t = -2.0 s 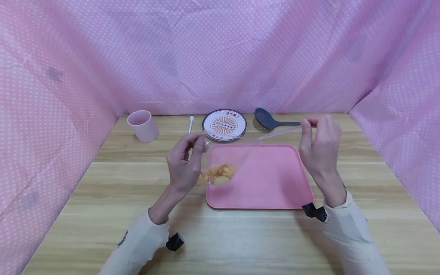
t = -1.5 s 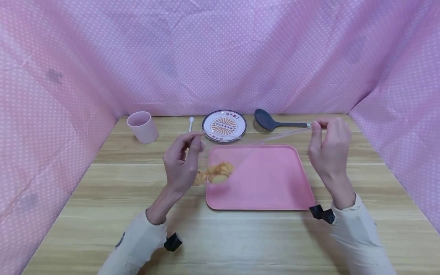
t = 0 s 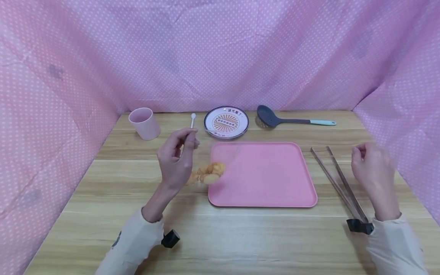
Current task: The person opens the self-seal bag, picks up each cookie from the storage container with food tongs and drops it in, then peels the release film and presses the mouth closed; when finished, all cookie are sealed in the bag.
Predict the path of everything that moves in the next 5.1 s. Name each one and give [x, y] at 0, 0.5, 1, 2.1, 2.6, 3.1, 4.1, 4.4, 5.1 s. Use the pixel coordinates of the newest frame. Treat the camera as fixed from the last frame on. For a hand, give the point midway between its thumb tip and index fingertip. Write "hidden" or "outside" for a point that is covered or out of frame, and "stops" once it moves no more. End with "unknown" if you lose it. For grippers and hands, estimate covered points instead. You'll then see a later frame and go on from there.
clear self-seal bag of cookies: [212, 160] [212, 158] [213, 159] [225, 161] [225, 161] [229, 160] [235, 161] [238, 163] [236, 164]
left hand: [193, 133] [195, 133] [195, 134] [208, 135] [206, 135] [197, 132] [197, 134] [196, 138] [203, 139]
right hand: [360, 150] [354, 172] [353, 174] [259, 155] [255, 150] [268, 145] [274, 141] [276, 146] [276, 151]

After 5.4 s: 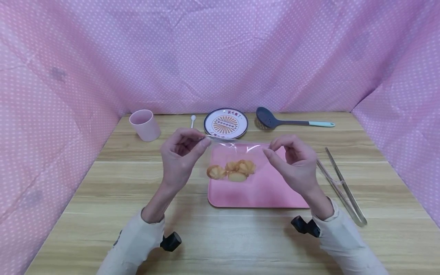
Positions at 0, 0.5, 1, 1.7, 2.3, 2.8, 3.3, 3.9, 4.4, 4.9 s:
clear self-seal bag of cookies: [234, 161] [234, 164] [234, 165] [235, 170] [236, 171] [236, 171] [229, 167] [226, 164] stops
left hand: [202, 140] [204, 139] [215, 142] [230, 149] [230, 147] [229, 155] [217, 151] [207, 146] stops
right hand: [269, 152] [274, 150] [273, 145] [235, 157] [233, 160] [236, 161] [246, 163] [258, 163] [261, 160] [262, 158]

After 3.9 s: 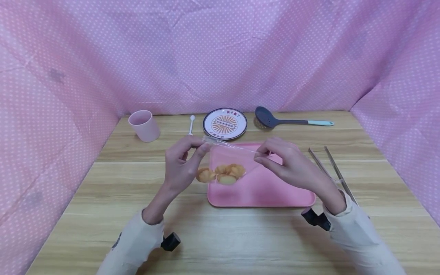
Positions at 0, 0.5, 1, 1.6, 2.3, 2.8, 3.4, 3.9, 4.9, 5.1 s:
clear self-seal bag of cookies: [225, 163] [227, 163] [226, 162] [218, 161] [195, 172] [188, 183] [185, 187] [184, 179] stops
left hand: [207, 146] [205, 146] [204, 145] [191, 145] [163, 161] [153, 175] [158, 170] [161, 157] [165, 154] [165, 154]
right hand: [258, 162] [260, 160] [261, 157] [252, 154] [226, 168] [219, 179] [213, 175] [208, 163] [205, 158] [205, 157]

